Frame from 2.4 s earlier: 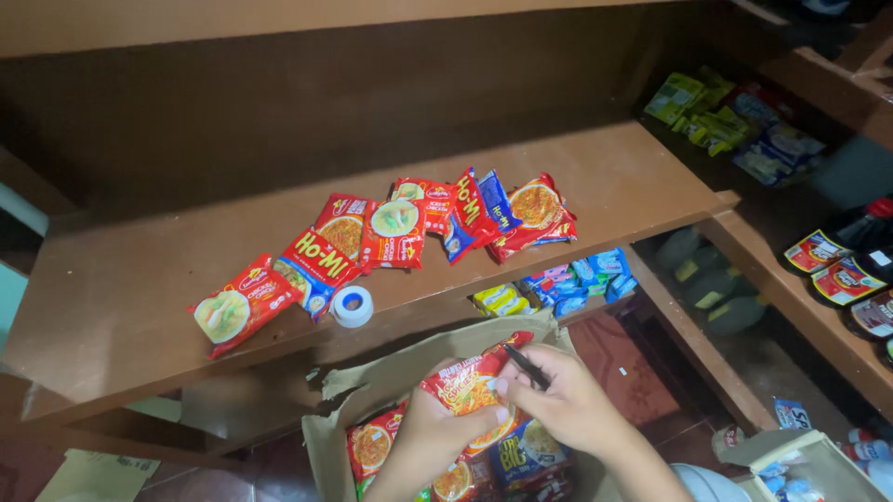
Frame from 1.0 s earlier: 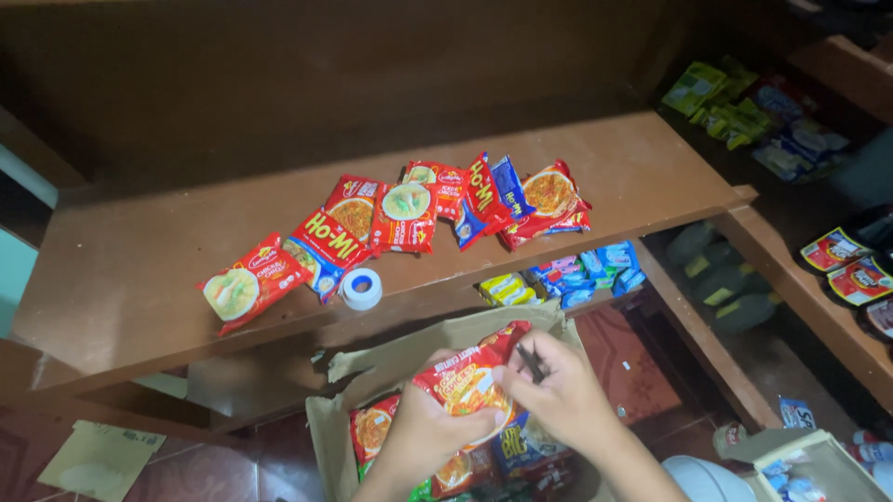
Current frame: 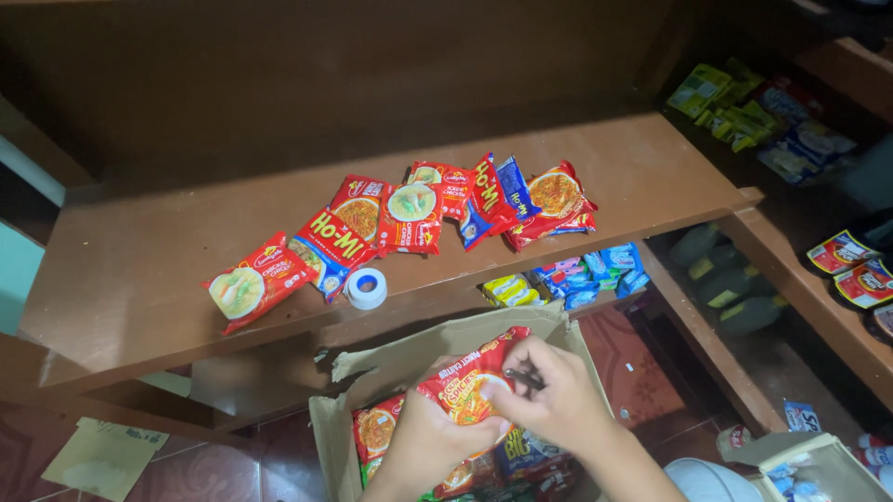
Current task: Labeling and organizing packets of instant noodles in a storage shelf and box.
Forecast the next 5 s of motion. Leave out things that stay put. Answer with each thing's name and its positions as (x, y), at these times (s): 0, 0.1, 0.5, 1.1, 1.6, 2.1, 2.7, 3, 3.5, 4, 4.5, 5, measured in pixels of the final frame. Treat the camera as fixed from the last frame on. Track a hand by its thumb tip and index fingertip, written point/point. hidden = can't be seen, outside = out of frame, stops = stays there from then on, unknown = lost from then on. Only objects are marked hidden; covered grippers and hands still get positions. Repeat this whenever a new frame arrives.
black pen: (525, 378) (522, 379) (538, 355) (577, 359) (637, 333) (559, 375) (571, 401) (558, 403) (566, 409) (563, 417) stops
left hand: (505, 424)/(494, 378) (504, 422)/(491, 375) (505, 421)/(490, 378) (495, 406)/(487, 377) (502, 407)/(487, 372) (501, 408)/(487, 362) (491, 412)/(479, 367) (487, 405)/(479, 368) (488, 413)/(481, 382) stops
right hand: (489, 391)/(514, 376) (482, 394)/(510, 375) (511, 354)/(534, 348) (589, 338)/(580, 380) (701, 328)/(616, 381) (498, 375)/(513, 372) (496, 373)/(533, 385) (494, 371)/(525, 373) (494, 378)/(522, 388) (488, 387)/(518, 397) stops

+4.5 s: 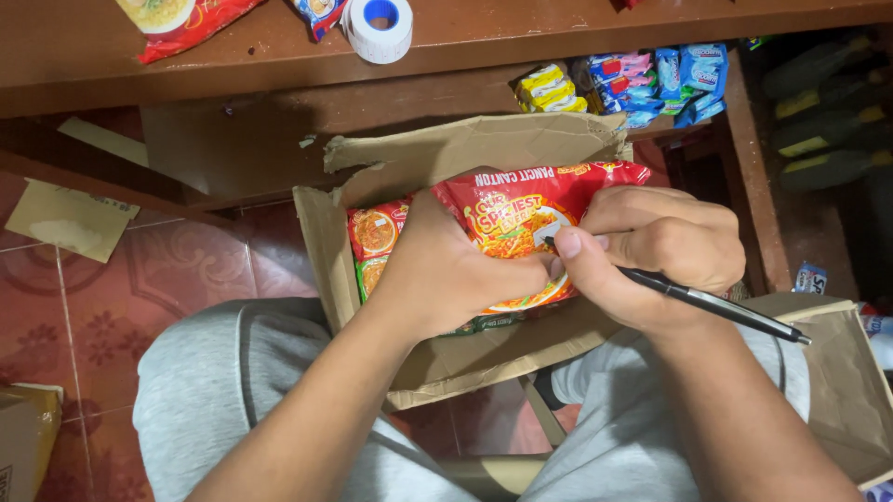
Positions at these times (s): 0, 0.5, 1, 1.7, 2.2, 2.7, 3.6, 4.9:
red Pancit Canton noodle packet: (530, 227) (526, 226) (529, 225) (531, 229) (534, 229) (532, 230) (530, 231) (447, 208)
black pen: (678, 290) (670, 287) (683, 278) (685, 288) (690, 285) (699, 272) (723, 250) (522, 184)
left hand: (559, 266)/(547, 220) (559, 267)/(547, 222) (552, 261)/(545, 209) (557, 265)/(541, 212) (555, 265)/(543, 209) (551, 266)/(538, 211) (548, 265)/(541, 215) (405, 218)/(411, 212)
right hand: (562, 226)/(606, 251) (554, 224)/(599, 248) (562, 222)/(613, 243) (561, 223)/(612, 246) (567, 223)/(618, 249) (579, 214)/(627, 241) (606, 204)/(657, 224) (490, 193)/(487, 204)

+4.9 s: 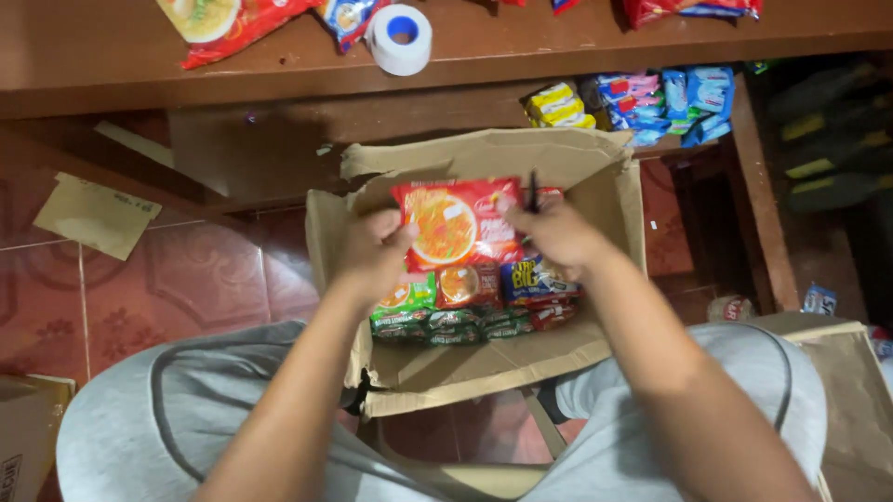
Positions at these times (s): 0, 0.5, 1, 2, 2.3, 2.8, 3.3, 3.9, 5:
red Pancit Canton noodle packet: (458, 222) (425, 275) (394, 281) (409, 296) stops
black pen: (533, 198) (466, 261) (434, 261) (471, 104) (553, 54) (724, 25) (706, 55) (423, 42) (582, 190)
white label roll with blue core: (400, 39) (400, 39) (400, 39) (400, 39) (400, 39) (400, 39) (400, 39) (407, 28) (519, 184)
left hand: (416, 228)/(422, 223) (389, 260)/(385, 251) (398, 298)/(394, 286) (429, 35)/(449, 1) (493, 36)/outside (639, 90)/(657, 26) (636, 97)/(647, 20) (383, 95)/(386, 3) (499, 212)/(510, 156)
right hand: (501, 207)/(498, 217) (448, 281)/(444, 269) (422, 282)/(434, 266) (454, 106)/(449, 87) (526, 52)/(527, 29) (701, 25)/outside (676, 49)/(714, 2) (394, 101)/(411, 16) (544, 203)/(535, 178)

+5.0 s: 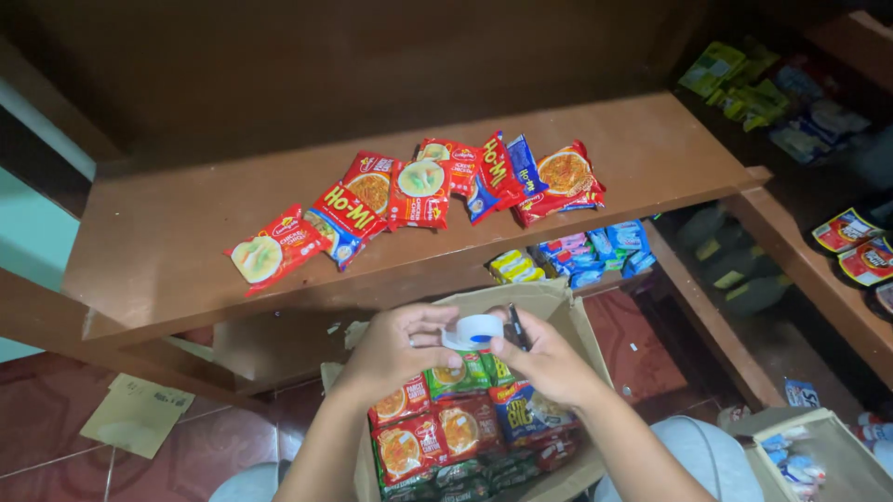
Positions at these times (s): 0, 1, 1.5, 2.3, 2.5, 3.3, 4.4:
black pen: (518, 328) (492, 350) (511, 328) (503, 330) (505, 329) (507, 327) (491, 334)
left hand: (456, 358)/(458, 315) (458, 331)/(452, 313) (433, 328)/(437, 291) (471, 356)/(471, 330) (468, 355)/(469, 330) (455, 354)/(448, 328) (454, 331)/(456, 325)
right hand: (491, 343)/(484, 325) (470, 365)/(470, 349) (487, 351)/(488, 339) (499, 346)/(481, 342) (480, 335)/(481, 345) (476, 342)/(466, 343) (471, 339)/(476, 323)

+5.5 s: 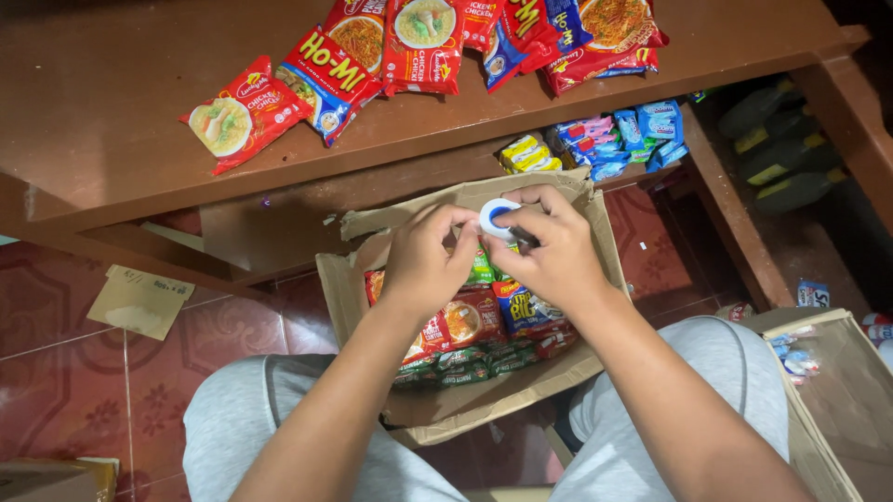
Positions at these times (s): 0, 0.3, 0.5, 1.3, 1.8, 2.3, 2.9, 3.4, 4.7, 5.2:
black pen: (522, 237) (539, 221) (544, 214) (531, 192) (456, 114) (455, 134) (508, 152) (539, 144) (861, 5) (729, 111)
white label roll with blue core: (500, 218) (502, 216) (505, 216) (493, 193) (420, 119) (403, 111) stops
red Pancit Canton noodle packet: (608, 33) (608, 33) (608, 33) (608, 33) (608, 33) (608, 33) (608, 33) (608, 33) (707, 20) (610, 216)
small white label sticker: hidden hidden hidden (453, 199) (404, 139) (391, 138) (455, 153) (502, 149) outside (726, 81)
left hand: (475, 226)/(473, 219) (470, 227)/(470, 199) (470, 222)/(478, 209) (452, 199)/(449, 197) (395, 143)/(396, 139) (383, 140)/(385, 133) (444, 152)/(448, 150) (497, 156)/(483, 128) (626, 111)/(606, 84) (600, 225)/(598, 181)
right hand: (495, 240)/(498, 217) (496, 233)/(506, 218) (498, 230)/(510, 224) (488, 212)/(497, 204) (414, 134)/(439, 113) (418, 140)/(433, 118) (457, 162)/(463, 154) (509, 151)/(515, 146) (762, 16)/outside (657, 156)/(724, 91)

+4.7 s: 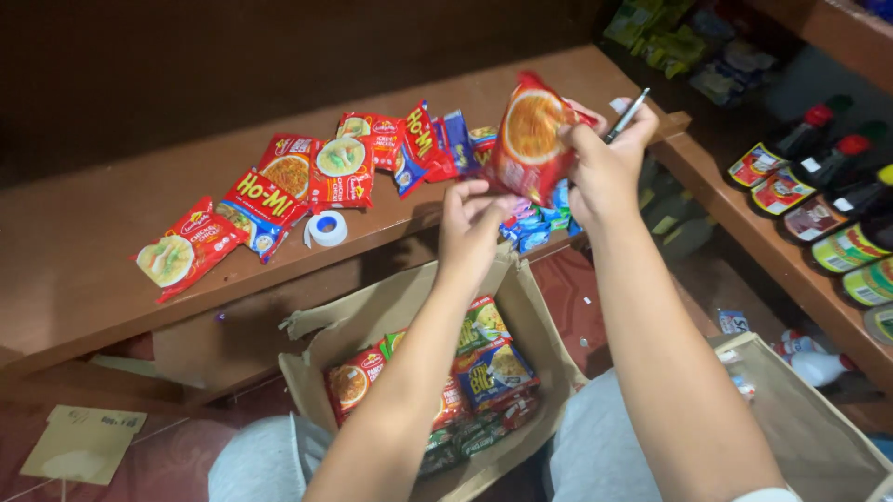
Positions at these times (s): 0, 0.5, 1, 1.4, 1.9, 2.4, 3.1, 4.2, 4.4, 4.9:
black pen: (624, 119) (550, 200) (511, 269) (504, 276) (484, 287) (489, 300) (488, 299) (476, 301) (484, 294) (483, 297)
red Pancit Canton noodle packet: (533, 137) (486, 289) (431, 283) (439, 282) (431, 304) (432, 310) (429, 320) stops
small white label sticker: (619, 105) (541, 181) (504, 226) (477, 259) (445, 296) (443, 309) (437, 315) (429, 322) (429, 319) hidden
left hand: (497, 203)/(480, 185) (481, 296)/(480, 261) (410, 283)/(410, 267) (400, 287)/(411, 278) (442, 315)/(447, 289) (424, 300)/(430, 287) (406, 297)/(431, 294) (431, 319)/(431, 296) (426, 317)/(430, 298) (407, 303)/(431, 303)
right hand: (567, 131)/(616, 103) (512, 237)/(544, 187) (490, 287)/(492, 282) (466, 285)/(468, 279) (457, 298)/(458, 284) (453, 311)/(452, 303) (447, 316)/(450, 270) (438, 316)/(448, 277) (442, 317)/(453, 278) (434, 323)/(449, 282)

